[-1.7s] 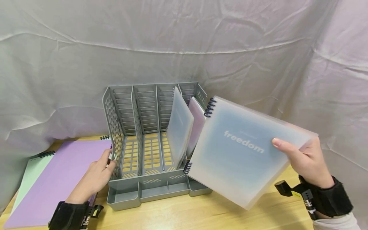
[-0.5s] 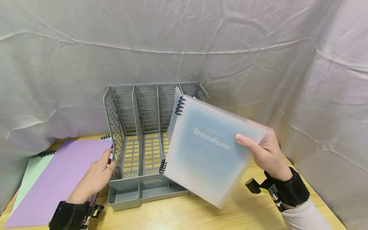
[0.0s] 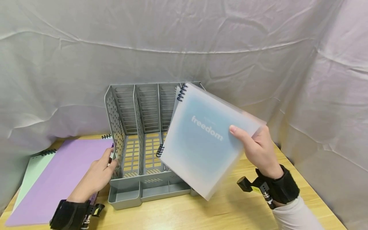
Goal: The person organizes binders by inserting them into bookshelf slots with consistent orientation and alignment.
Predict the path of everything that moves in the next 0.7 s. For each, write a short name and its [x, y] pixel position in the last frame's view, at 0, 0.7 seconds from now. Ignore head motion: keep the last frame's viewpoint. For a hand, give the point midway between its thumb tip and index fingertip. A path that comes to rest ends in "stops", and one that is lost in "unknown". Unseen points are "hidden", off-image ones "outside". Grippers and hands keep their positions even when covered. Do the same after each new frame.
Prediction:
translucent blue "freedom" notebook: [206, 139] [203, 127]
right hand: [230, 126] [224, 117]

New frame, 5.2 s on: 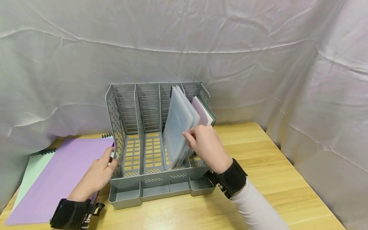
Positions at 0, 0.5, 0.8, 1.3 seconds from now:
left hand: [119, 153] [120, 152] [120, 151] [108, 150]
right hand: [188, 140] [196, 140] [194, 140] [184, 147]

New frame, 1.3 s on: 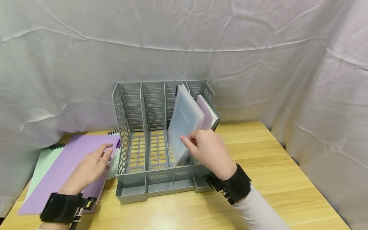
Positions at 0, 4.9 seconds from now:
large purple notebook: [70, 172] [72, 183]
right hand: [189, 144] [87, 216]

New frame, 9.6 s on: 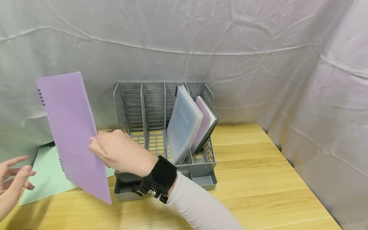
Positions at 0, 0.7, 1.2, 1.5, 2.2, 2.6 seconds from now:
large purple notebook: [75, 135] [85, 119] [96, 105] [107, 100] [126, 90] [136, 89]
left hand: [29, 159] [50, 154] [68, 151] [78, 149] [97, 146] [107, 144]
right hand: [101, 148] [114, 139] [125, 132] [134, 130] [147, 124] [155, 122]

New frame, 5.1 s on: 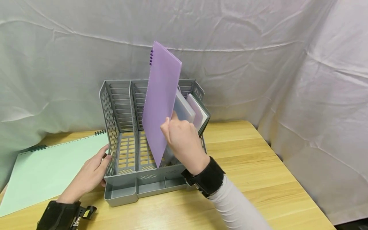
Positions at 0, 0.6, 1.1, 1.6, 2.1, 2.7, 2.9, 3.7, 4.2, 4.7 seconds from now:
large purple notebook: [161, 102] [156, 104] [153, 109] [155, 108] [151, 116] [156, 116] [155, 116] [157, 118] [159, 120] [160, 120]
right hand: [170, 125] [164, 124] [160, 131] [160, 136] [159, 141] [159, 145] [161, 146] [163, 150] stops

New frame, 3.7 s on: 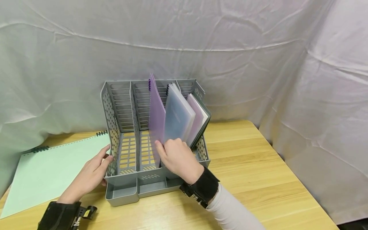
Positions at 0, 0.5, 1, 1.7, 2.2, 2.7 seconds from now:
left hand: [113, 149] [113, 149] [114, 149] [113, 149] [84, 145] [59, 150]
right hand: [164, 149] [166, 150] [166, 150] [162, 155] [124, 180] [91, 201]

